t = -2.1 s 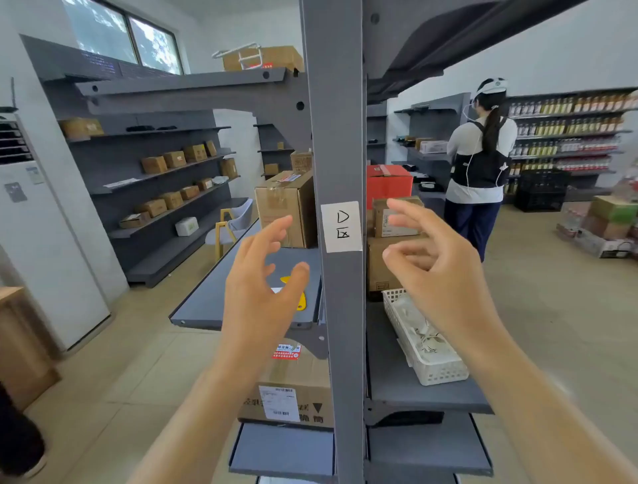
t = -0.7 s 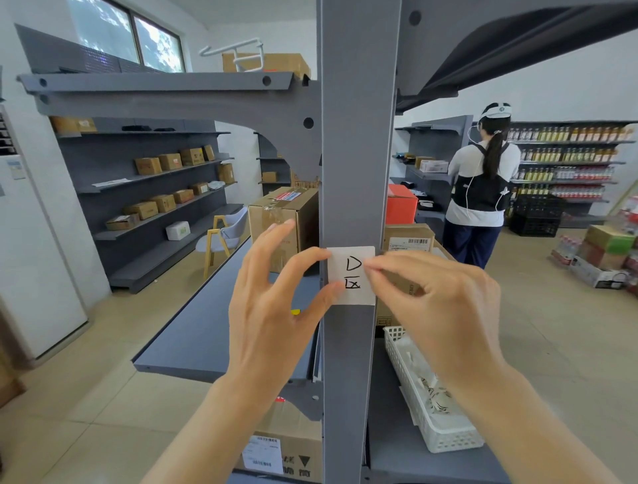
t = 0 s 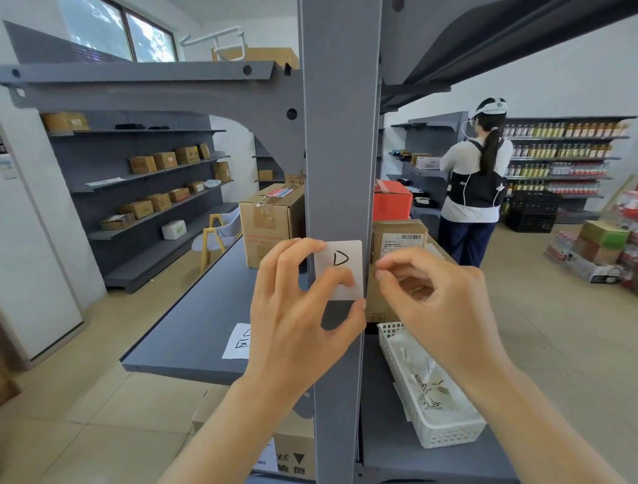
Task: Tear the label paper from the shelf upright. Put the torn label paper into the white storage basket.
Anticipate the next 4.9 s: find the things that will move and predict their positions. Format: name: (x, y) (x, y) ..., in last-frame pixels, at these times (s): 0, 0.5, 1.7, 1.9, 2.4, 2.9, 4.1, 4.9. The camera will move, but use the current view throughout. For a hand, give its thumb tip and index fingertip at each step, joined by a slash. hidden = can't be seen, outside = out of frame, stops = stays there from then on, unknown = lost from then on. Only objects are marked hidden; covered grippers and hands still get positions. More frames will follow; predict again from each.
white label marked D区: (340, 269) (340, 269) (339, 270) (338, 271) (343, 272) (350, 254) (399, 292) (465, 307)
left hand: (357, 295)/(343, 283) (358, 286)/(350, 297) (327, 287)/(328, 286) (320, 266)/(317, 296) (324, 271)/(337, 288) (323, 262)/(299, 245) (404, 284)/(403, 263) (483, 310)/(492, 300)
right hand: (385, 273)/(378, 267) (377, 270)/(369, 266) (349, 273)/(352, 298) (346, 276)/(351, 302) (352, 279)/(362, 297) (361, 254)/(344, 240) (426, 275)/(421, 260) (469, 299)/(463, 298)

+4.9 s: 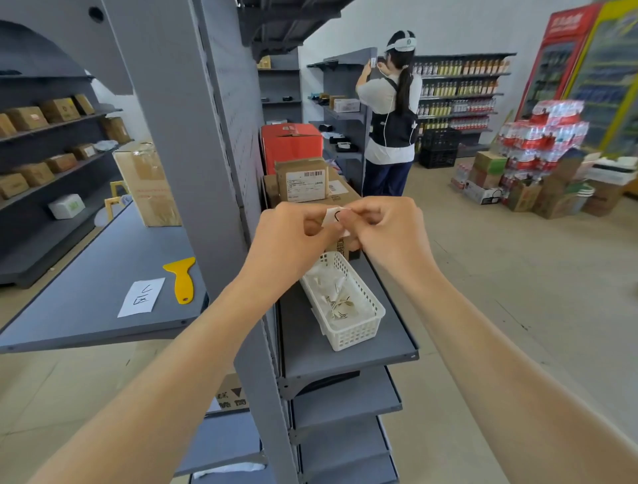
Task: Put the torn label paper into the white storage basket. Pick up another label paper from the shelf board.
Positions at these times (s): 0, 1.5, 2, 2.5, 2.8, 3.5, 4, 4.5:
white label marked C区: (142, 296) (142, 296) (142, 296) (142, 296) (140, 295) (71, 271) outside outside
left hand: (345, 218)/(353, 209) (268, 226)/(277, 195) (45, 257)/(35, 213) (121, 283)/(116, 260) (139, 289)/(141, 268) (91, 244)/(94, 235) (20, 235)/(31, 222) (17, 243)/(25, 223)
right hand: (339, 213)/(334, 213) (328, 212)/(320, 184) (106, 220)/(78, 209) (137, 271)/(147, 254) (143, 284)/(161, 264) (100, 258)/(105, 271) (59, 247)/(44, 260) (34, 255)/(16, 269)

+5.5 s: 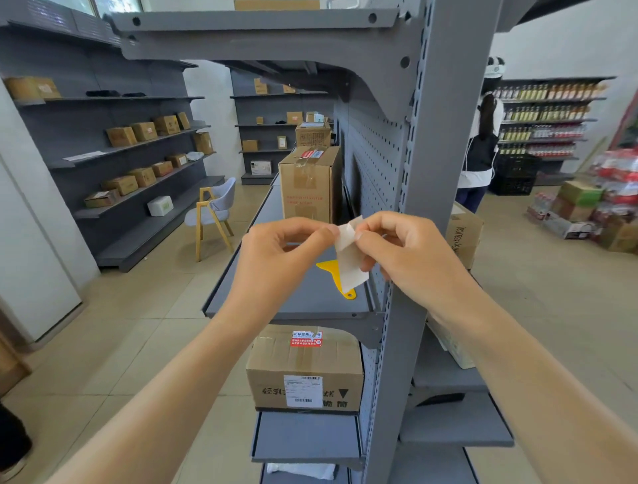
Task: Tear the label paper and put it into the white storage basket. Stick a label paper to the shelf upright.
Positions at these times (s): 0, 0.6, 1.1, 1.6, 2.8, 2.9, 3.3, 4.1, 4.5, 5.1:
white label marked C区: (349, 257) (423, 204) (546, 237) (487, 256) (556, 241) (563, 246) (545, 216) (434, 155) (442, 170) (444, 169)
translucent white label backing paper: (352, 250) (510, 219) (601, 256) (531, 289) (504, 324) (504, 324) (504, 324) hidden hidden hidden
left hand: (333, 227)/(344, 230) (383, 204)/(396, 210) (507, 227)/(521, 236) (464, 253)/(473, 257) (525, 220)/(519, 218) (541, 214)/(528, 210) (510, 192)/(505, 197) (430, 133)/(432, 147) (447, 143)/(435, 163) (445, 144)/(434, 161)
right hand: (363, 232)/(354, 242) (544, 222)/(524, 236) (583, 252)/(574, 262) (511, 291)/(508, 296) (547, 210)/(521, 235) (553, 210)/(523, 239) (529, 205)/(519, 215) (466, 130)/(456, 140) (468, 146)/(459, 157) (472, 146)/(463, 159)

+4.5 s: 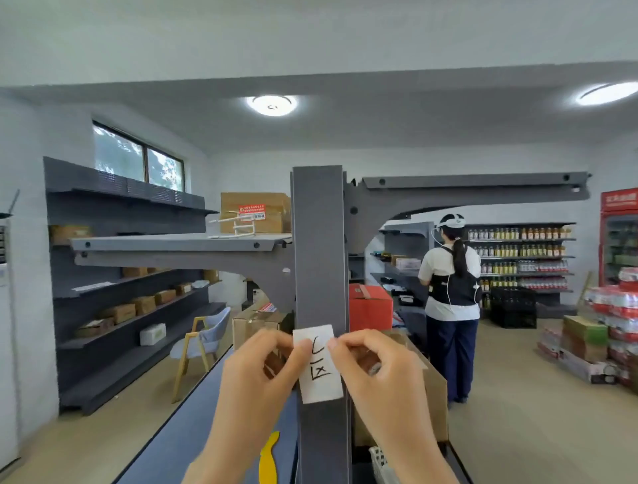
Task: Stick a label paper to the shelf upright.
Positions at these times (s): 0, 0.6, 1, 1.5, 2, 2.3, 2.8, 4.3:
left hand: (310, 344)/(307, 358) (318, 339)/(306, 356) (313, 336)/(284, 358) (312, 338)/(293, 338) (314, 387)/(288, 377) (310, 326)/(295, 325) (318, 377)/(294, 364) (317, 392)/(291, 389)
right hand: (335, 343)/(333, 350) (341, 342)/(338, 352) (339, 338)/(351, 360) (329, 335)/(353, 353) (325, 378)/(358, 389) (323, 328)/(347, 343) (319, 379)/(357, 381) (323, 389)/(354, 398)

